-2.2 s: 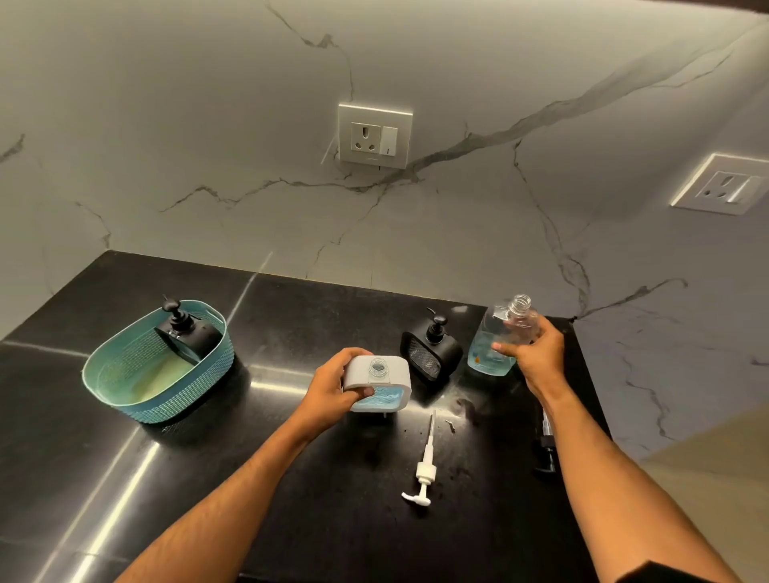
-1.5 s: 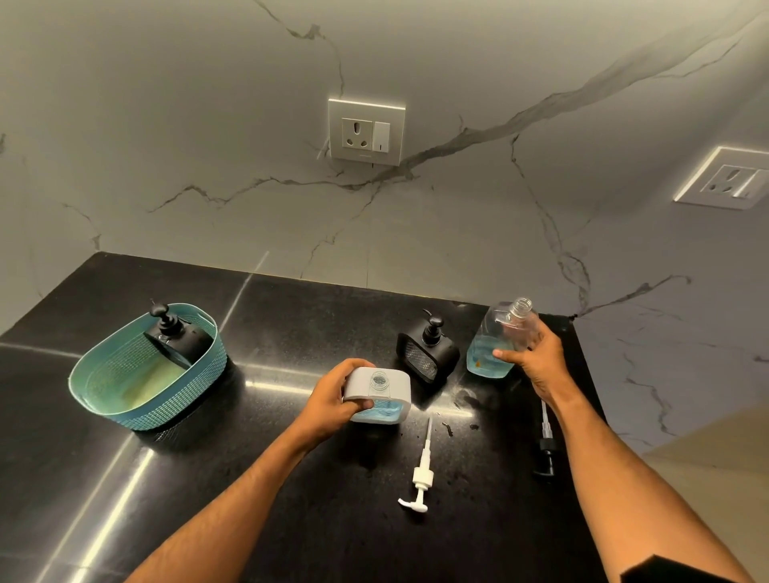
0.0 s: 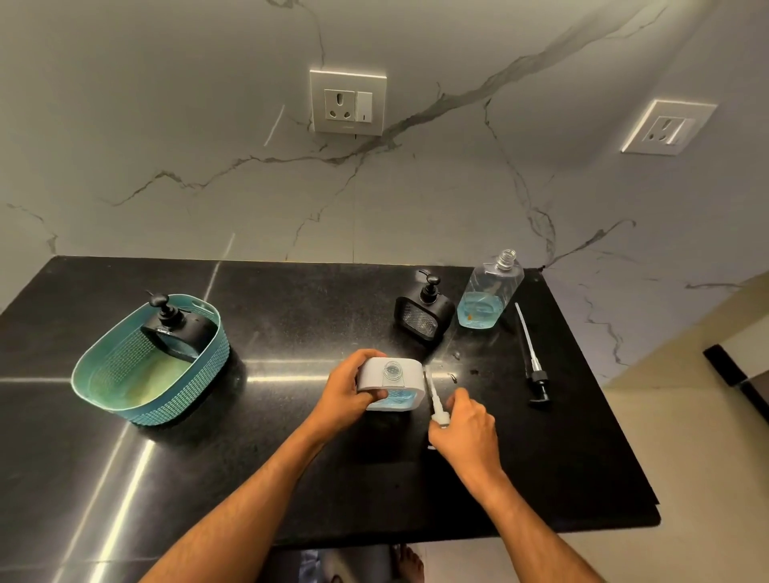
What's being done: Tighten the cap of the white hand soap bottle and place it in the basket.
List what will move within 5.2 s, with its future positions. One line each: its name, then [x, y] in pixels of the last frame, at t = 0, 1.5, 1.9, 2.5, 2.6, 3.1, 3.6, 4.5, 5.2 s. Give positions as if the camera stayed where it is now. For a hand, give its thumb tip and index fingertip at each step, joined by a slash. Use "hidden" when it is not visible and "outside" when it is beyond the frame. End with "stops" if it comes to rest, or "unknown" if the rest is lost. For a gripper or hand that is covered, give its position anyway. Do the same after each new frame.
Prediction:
white soap bottle: [392, 383] [380, 385] [379, 385] [378, 385] [379, 385] [379, 384] [379, 385] [376, 384] [384, 386]
white pump cap: [440, 417] [398, 362] stops
right hand: [436, 420]/[449, 409] [396, 378]/[390, 366] [379, 378]/[398, 367] [380, 381]/[394, 333] [382, 381]/[398, 332] [378, 381]/[391, 326] [368, 376]/[391, 335] [382, 378]/[382, 364] [385, 390]/[396, 334]

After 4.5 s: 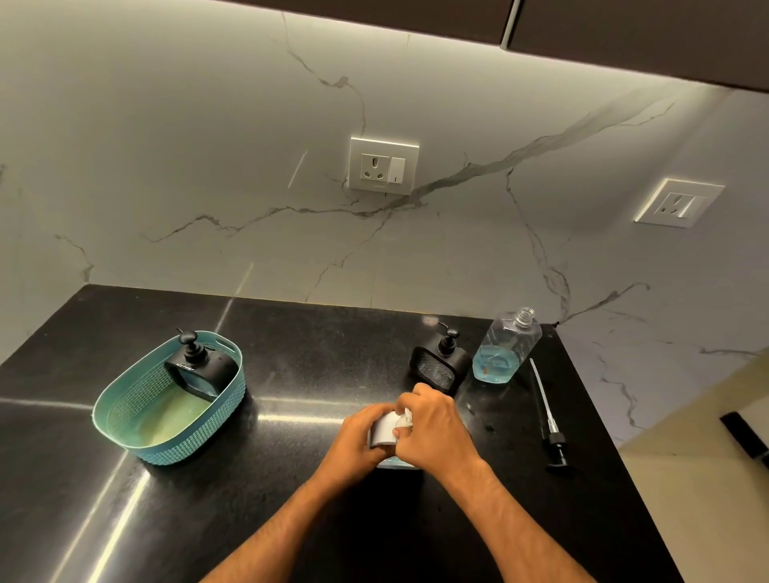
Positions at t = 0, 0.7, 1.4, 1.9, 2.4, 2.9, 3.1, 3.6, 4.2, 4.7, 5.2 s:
white soap bottle: [393, 438] [401, 440] [392, 435] [254, 381] [151, 380] [177, 387] [180, 388] [185, 384] [187, 379] stops
white pump cap: [405, 417] [410, 419] [399, 410] [261, 350] [146, 348] [162, 368] [166, 372] [174, 366] stops
left hand: [401, 445]/[403, 409] [409, 447]/[402, 413] [379, 438]/[381, 400] [230, 378]/[246, 335] [121, 384]/[138, 337] [159, 406]/[153, 395] [187, 420]/[161, 394] [187, 411]/[145, 386] [197, 405]/[137, 380] [197, 406]/[146, 382] [206, 406]/[148, 386]
right hand: [400, 431]/[400, 416] [402, 445]/[416, 386] [408, 452]/[411, 410] [263, 404]/[284, 367] [147, 400]/[174, 372] [165, 406]/[193, 386] [176, 411]/[198, 393] [176, 415]/[209, 367] [190, 406]/[217, 360] [188, 403]/[215, 360] [186, 405]/[210, 366]

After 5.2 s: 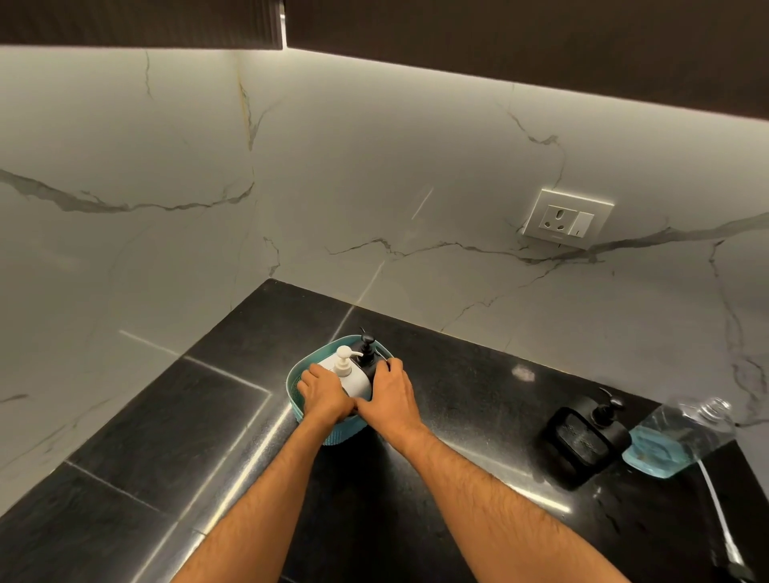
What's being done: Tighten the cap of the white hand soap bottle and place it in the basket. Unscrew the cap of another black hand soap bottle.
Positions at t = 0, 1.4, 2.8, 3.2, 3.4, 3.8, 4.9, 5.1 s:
black soap bottle: [586, 436] [586, 436] [561, 481] [552, 482] [552, 483] [559, 479] [549, 469] [553, 474]
black pump cap: [608, 410] [608, 410] [595, 460] [583, 459] [589, 463] [590, 464] [584, 449] [599, 442]
left hand: [360, 407]/[317, 375] [591, 443]/[555, 375] [587, 505]/[576, 467] [577, 508]/[567, 466] [577, 511]/[568, 476] [583, 501]/[572, 470] [573, 492]/[562, 456] [568, 494]/[559, 455]
right hand: [349, 401]/[371, 372] [615, 455]/[653, 430] [572, 470]/[593, 463] [558, 471]/[584, 459] [558, 457]/[583, 458] [564, 481]/[572, 425] [564, 455]/[582, 434] [582, 456]/[586, 431]

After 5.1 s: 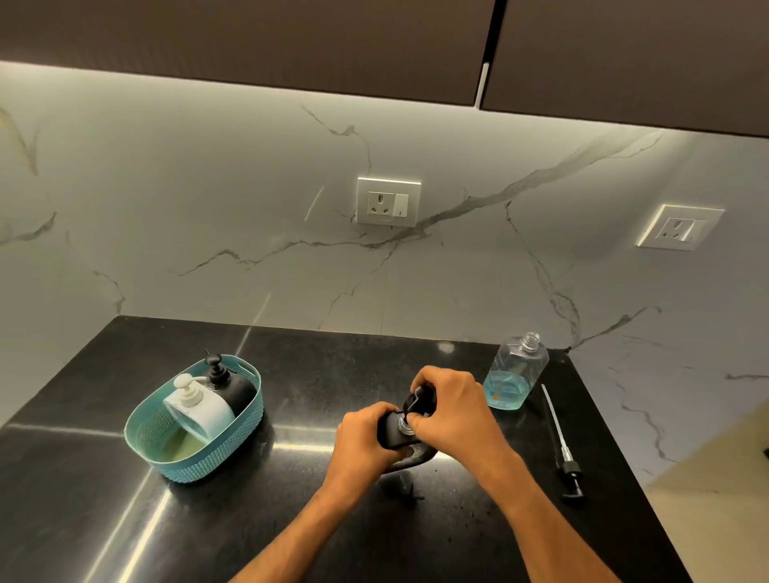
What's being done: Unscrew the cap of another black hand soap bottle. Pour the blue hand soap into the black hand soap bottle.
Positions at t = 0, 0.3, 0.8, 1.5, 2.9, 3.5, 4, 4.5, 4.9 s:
clear bottle of blue soap: [515, 373] [515, 373] [515, 373] [515, 373] [515, 373] [521, 374] [520, 374] [476, 357] [454, 381]
black soap bottle: [402, 439] [409, 439] [399, 431] [387, 429] [403, 411] [424, 391] [426, 384] [391, 382] [378, 389]
black pump cap: [422, 400] [439, 389] [456, 388] [462, 464] [454, 478] stops
left hand: [415, 453]/[405, 421] [414, 457]/[404, 419] [404, 445]/[394, 413] [393, 444]/[378, 415] [408, 421]/[390, 396] [428, 402]/[411, 377] [444, 386]/[416, 371] [406, 391]/[379, 384] [391, 399]/[367, 389]
right hand: [411, 417]/[412, 393] [423, 400]/[425, 380] [436, 398]/[443, 380] [453, 477]/[459, 464] [517, 401]/[553, 380] [504, 387]/[523, 360] [498, 387]/[519, 364] [461, 376]/[483, 341] [449, 396]/[457, 353]

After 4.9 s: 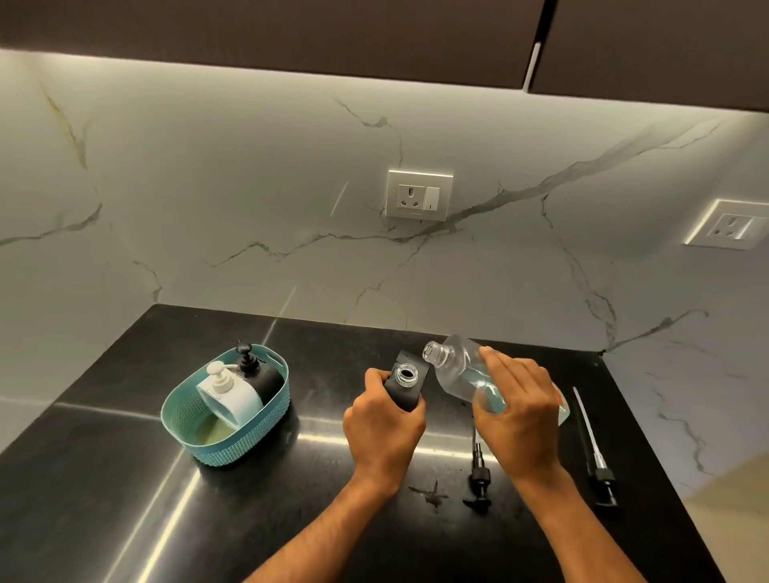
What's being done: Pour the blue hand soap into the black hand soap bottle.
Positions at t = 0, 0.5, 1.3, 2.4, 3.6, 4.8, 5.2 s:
clear bottle of blue soap: [487, 379] [491, 393] [497, 403] [499, 404] [498, 397] [493, 394] [491, 393]
black soap bottle: [406, 383] [404, 389] [405, 401] [404, 406] [403, 401] stops
left hand: [419, 395]/[394, 383] [419, 399]/[390, 388] [428, 410]/[393, 396] [425, 417]/[391, 401] [421, 414]/[390, 398] stops
right hand: [478, 394]/[488, 350] [474, 415]/[476, 364] [472, 431]/[474, 373] [472, 433]/[472, 376] [476, 427]/[471, 370] [474, 422]/[466, 368] [471, 423]/[464, 369]

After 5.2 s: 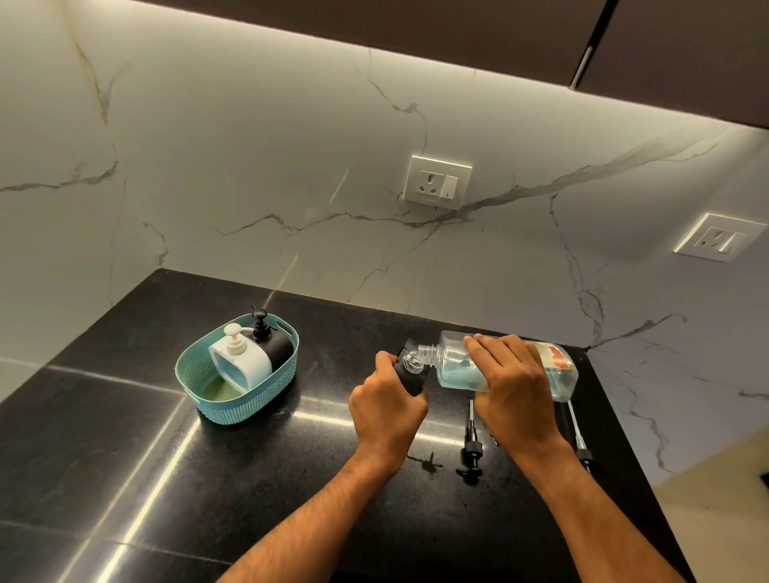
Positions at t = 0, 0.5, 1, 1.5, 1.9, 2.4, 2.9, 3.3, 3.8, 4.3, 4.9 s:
clear bottle of blue soap: [500, 365] [498, 364] [497, 363] [497, 364] [493, 369] [478, 364] [512, 360] [525, 348] [520, 344] stops
black soap bottle: [411, 369] [410, 368] [410, 369] [409, 368] [410, 369] [415, 361] [432, 373] [442, 364] [453, 358] [454, 360] [450, 367]
left hand: [428, 381]/[401, 367] [428, 379]/[400, 365] [429, 377]/[400, 365] [428, 378]/[399, 366] [425, 377]/[400, 367] [430, 372]/[407, 357] [439, 380]/[428, 351] [446, 371]/[439, 341] [455, 363]/[449, 337] [452, 366]/[450, 340] [450, 374]/[448, 346]
right hand: [477, 394]/[475, 344] [473, 392]/[473, 343] [474, 393]/[473, 343] [474, 392]/[473, 344] [479, 393]/[472, 346] [475, 391]/[483, 351] [504, 374]/[520, 337] [520, 361]/[535, 332] [521, 356]/[529, 327] [519, 358]/[528, 326] [529, 369]/[557, 345]

